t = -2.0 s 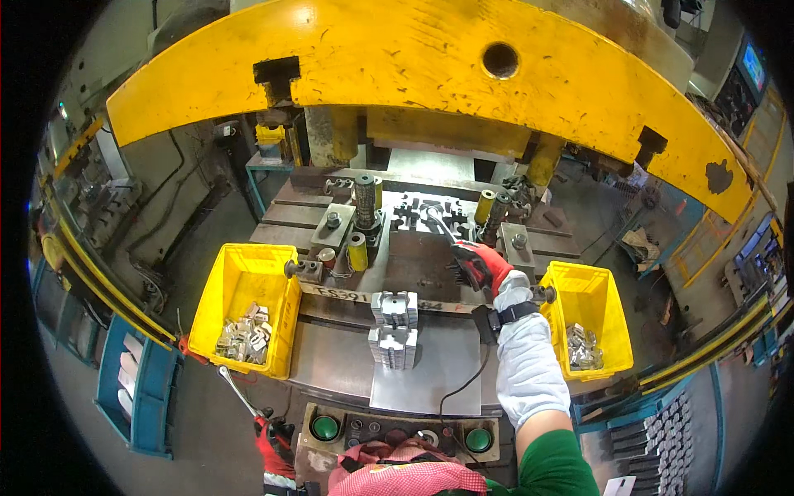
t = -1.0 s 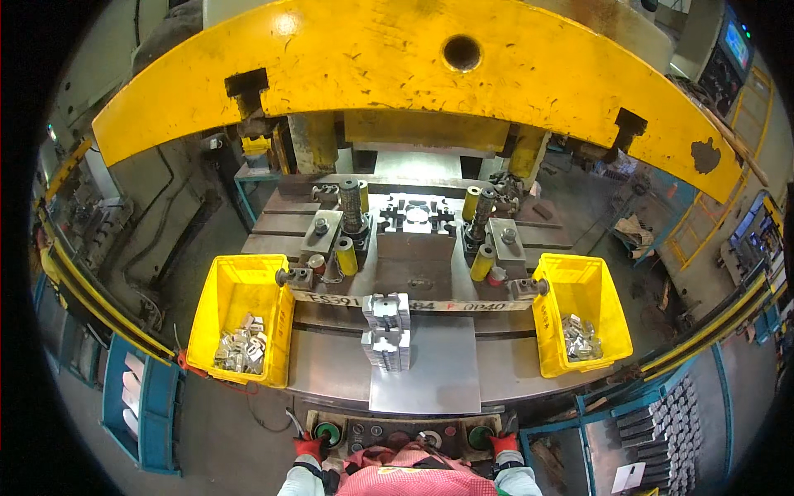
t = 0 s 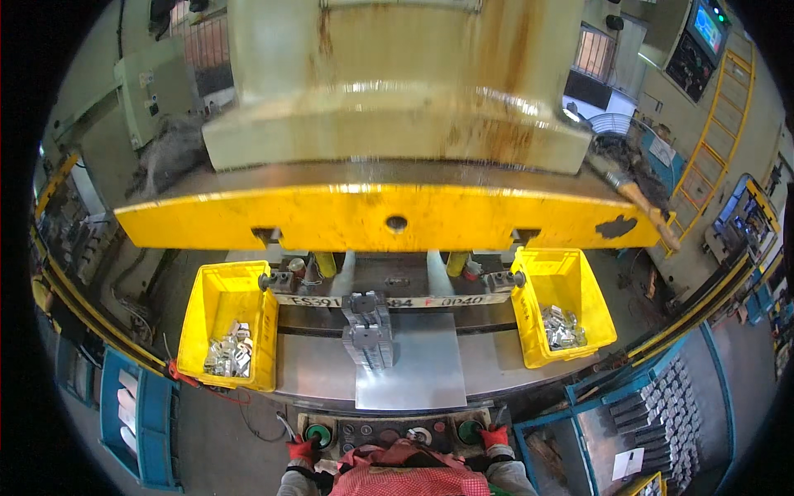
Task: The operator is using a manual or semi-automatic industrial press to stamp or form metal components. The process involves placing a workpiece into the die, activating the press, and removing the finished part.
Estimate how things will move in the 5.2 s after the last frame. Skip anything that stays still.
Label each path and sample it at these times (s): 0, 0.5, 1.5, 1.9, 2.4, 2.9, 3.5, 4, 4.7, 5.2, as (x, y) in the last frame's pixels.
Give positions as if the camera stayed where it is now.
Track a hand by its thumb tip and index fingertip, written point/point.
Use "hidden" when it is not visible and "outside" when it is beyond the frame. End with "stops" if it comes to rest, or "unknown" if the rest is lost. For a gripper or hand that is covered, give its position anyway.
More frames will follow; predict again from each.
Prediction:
metal magnetic pickup wand: (288, 428) (200, 348) (233, 372) (249, 353) (231, 374) (231, 408) (299, 421) (291, 421) (290, 420) (195, 355)
metal magnetic pickup wand: (501, 418) (582, 315) (562, 356) (380, 358) (416, 217) (422, 223) (507, 416) (506, 413) (503, 413) (584, 321)
flat notched metal blank: (366, 336) (366, 336) (366, 336) (369, 338) (400, 211) (401, 216) (401, 216) (401, 216) hidden hidden
left hand: (310, 435)/(300, 436) (230, 380)/(228, 366) (242, 398)/(252, 392) (266, 387)/(275, 380) (264, 412)/(262, 401) (256, 422)/(253, 421) (323, 432)/(303, 437) (321, 436)/(288, 432) (312, 431)/(299, 430) (228, 382)/(227, 373)
right hand: (479, 429)/(501, 426) (544, 349)/(569, 339) (554, 375)/(550, 372) (406, 395)/(405, 374) (437, 242)/(431, 243) (430, 253)/(428, 245) (491, 429)/(515, 424) (481, 432)/(514, 420) (480, 427)/(504, 421) (558, 347)/(552, 342)

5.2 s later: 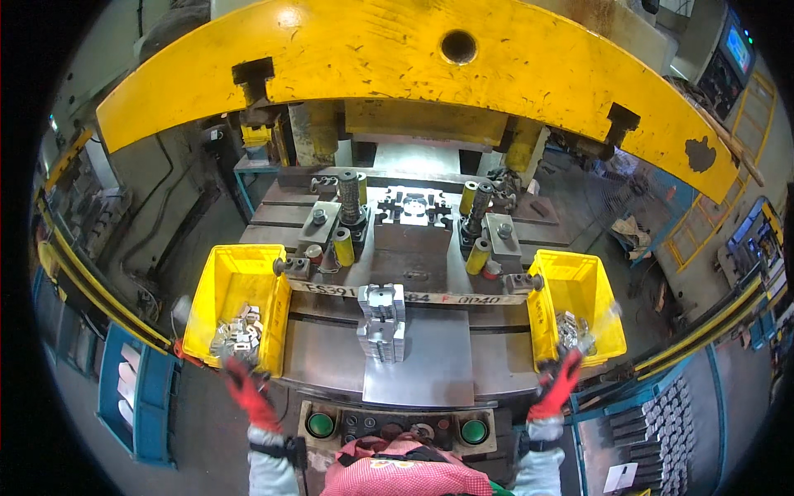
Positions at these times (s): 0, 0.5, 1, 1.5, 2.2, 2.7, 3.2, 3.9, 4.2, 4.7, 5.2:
metal magnetic pickup wand: (206, 336) (406, 209) (239, 354) (244, 351) (244, 383) (290, 419) (292, 408) (291, 405) (294, 410) (285, 292) (365, 214)
metal magnetic pickup wand: (598, 330) (453, 207) (561, 359) (398, 341) (441, 216) (562, 410) (505, 421) (503, 420) (504, 419) (546, 279) (483, 211)
flat notched metal blank: (381, 330) (381, 330) (381, 330) (384, 318) (425, 208) (419, 211) (419, 211) hidden hidden hidden hidden
left hand: (237, 364)/(237, 356) (399, 228)/(407, 233) (249, 385)/(260, 384) (271, 392)/(267, 380) (268, 407)/(266, 401) (308, 430)/(297, 431) (321, 424)/(290, 418) (319, 422)/(292, 416) (318, 425)/(305, 417) (300, 338)/(293, 323) (389, 248)/(389, 238)
right hand: (570, 354)/(564, 348) (454, 231)/(452, 228) (544, 388)/(551, 381) (417, 380)/(410, 373) (450, 232)/(447, 238) (536, 421)/(553, 420) (478, 434)/(508, 430) (479, 433)/(503, 432) (488, 428)/(506, 432) (536, 318)/(538, 307) (477, 249)/(478, 240)

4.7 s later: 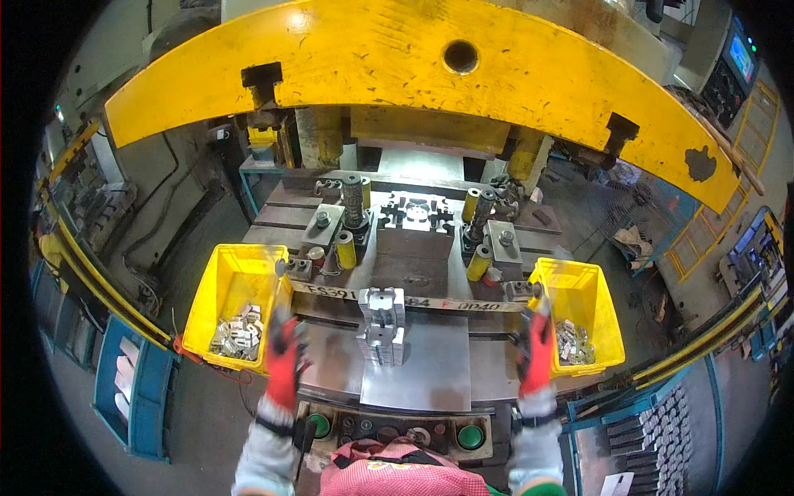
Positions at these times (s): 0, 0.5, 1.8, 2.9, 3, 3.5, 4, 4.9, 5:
metal magnetic pickup wand: (283, 293) (365, 217) (236, 373) (293, 417) (289, 414) (283, 411) (286, 408) (379, 232) (397, 217)
metal magnetic pickup wand: (545, 285) (483, 217) (432, 221) (517, 428) (499, 427) (498, 425) (500, 426) (459, 228) (433, 219)
flat notched metal blank: (381, 336) (381, 336) (416, 209) (416, 213) (416, 213) (416, 213) hidden hidden hidden
left hand: (297, 339)/(291, 324) (388, 252)/(388, 242) (266, 402)/(263, 394) (309, 426)/(298, 427) (313, 426)/(293, 424) (312, 427)/(283, 424) (317, 424)/(291, 419) (364, 265)/(373, 266) (395, 228)/(405, 238)
right hand: (534, 324)/(536, 313) (476, 255)/(477, 246) (446, 240)/(443, 244) (497, 439)/(520, 436) (481, 438)/(500, 435) (474, 438)/(498, 437) (476, 436)/(498, 438) (462, 270)/(465, 256) (431, 239)/(429, 236)

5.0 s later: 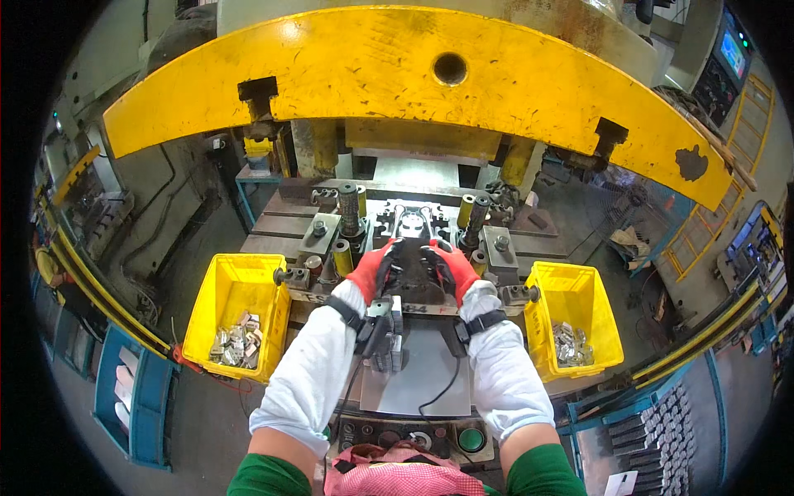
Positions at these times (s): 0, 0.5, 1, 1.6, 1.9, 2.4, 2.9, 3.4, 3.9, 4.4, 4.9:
metal magnetic pickup wand: (396, 227) (264, 325) (268, 347) (238, 392) (245, 407) (296, 420) (289, 413) (289, 414) (276, 446) (367, 246) (326, 263)
metal magnetic pickup wand: (431, 228) (573, 345) (395, 362) (429, 230) (435, 237) (521, 430) (502, 432) (500, 432) (527, 436) (445, 242) (536, 275)
flat notched metal blank: (382, 345) (382, 345) (385, 344) (416, 220) (416, 223) (416, 223) (416, 223) hidden hidden hidden hidden
small stamped metal bracket: (403, 221) (263, 291) hidden hidden hidden hidden hidden hidden hidden hidden hidden
small stamped metal bracket: (421, 221) (580, 322) hidden hidden hidden hidden hidden hidden hidden hidden hidden
small stamped metal bracket: hidden hidden hidden hidden hidden hidden hidden hidden (402, 221) (402, 221) (329, 225)
small stamped metal bracket: hidden hidden hidden hidden hidden hidden hidden hidden (416, 222) (416, 222) (543, 243)
left hand: (394, 238)/(404, 248) (278, 360)/(288, 356) (286, 386)/(297, 381) (268, 418)/(267, 413) (273, 427)/(268, 426) (317, 430)/(301, 431) (317, 433)/(286, 424) (316, 432)/(288, 426) (279, 446)/(285, 449) (366, 286)/(369, 281) (331, 302)/(337, 293)
right hand: (429, 249)/(427, 245) (560, 367)/(559, 364) (414, 395)/(408, 388) (441, 245)/(437, 248) (437, 270)/(435, 264) (502, 439)/(527, 437) (477, 443)/(509, 440) (476, 442)/(506, 440) (515, 436)/(517, 441) (446, 276)/(449, 263) (524, 318)/(535, 306)

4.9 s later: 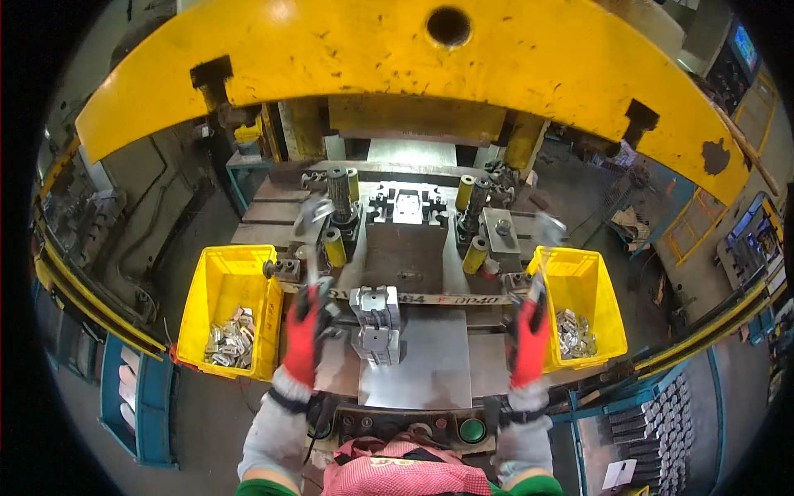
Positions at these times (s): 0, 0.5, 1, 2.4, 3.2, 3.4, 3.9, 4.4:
metal magnetic pickup wand: (313, 254) (244, 355) (244, 364) (285, 417) (288, 413) (281, 416) (224, 324) (379, 203)
metal magnetic pickup wand: (541, 263) (429, 348) (438, 240) (498, 418) (503, 420) (497, 417) (583, 313) (474, 199)
flat notched metal blank: (376, 340) (376, 340) (420, 208) (407, 204) hidden hidden hidden hidden
left hand: (320, 297)/(326, 286) (263, 390)/(275, 384) (279, 402)/(278, 393) (310, 429)/(293, 429) (310, 421)/(291, 415) (304, 424)/(289, 423) (252, 363)/(248, 352) (376, 235)/(382, 232)
right hand: (527, 309)/(539, 295) (446, 396)/(448, 374) (452, 276)/(448, 264) (475, 431)/(501, 427) (478, 431)/(500, 430) (474, 427)/(495, 427) (561, 340)/(558, 331) (460, 247)/(476, 229)

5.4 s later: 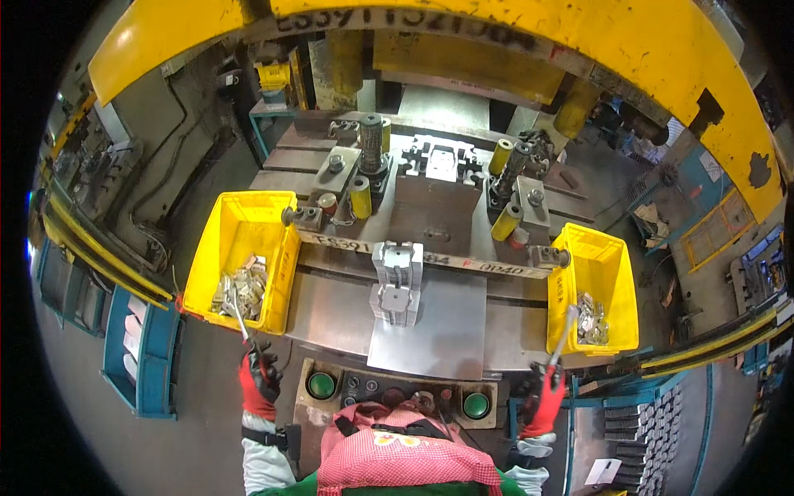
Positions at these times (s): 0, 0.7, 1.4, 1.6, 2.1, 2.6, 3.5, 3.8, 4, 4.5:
metal magnetic pickup wand: (238, 311) (228, 336) (288, 374) (300, 371) (289, 371) (293, 369) (308, 233) (425, 167) (383, 167) (256, 316)
metal magnetic pickup wand: (563, 339) (472, 188) (605, 330) (553, 397) (504, 392) (506, 393) (535, 242) (450, 168) (516, 180) (476, 312)
flat notched metal blank: (395, 299) (454, 158) (444, 162) (444, 162) (444, 162) hidden hidden hidden hidden hidden
left hand: (250, 351)/(264, 346) (257, 363)/(261, 356) (305, 388)/(297, 390) (318, 382)/(303, 383) (317, 383)/(300, 383) (319, 378)/(302, 378) (309, 277)/(308, 263) (421, 178)/(427, 187) (381, 206)/(390, 201) (265, 350)/(279, 347)
right hand: (550, 369)/(549, 365) (481, 229)/(476, 220) (573, 353)/(589, 346) (531, 403)/(548, 403) (477, 404)/(506, 400) (479, 405)/(505, 403) (528, 293)/(533, 273) (449, 186)/(444, 185) (508, 242)/(517, 221) (478, 370)/(484, 349)

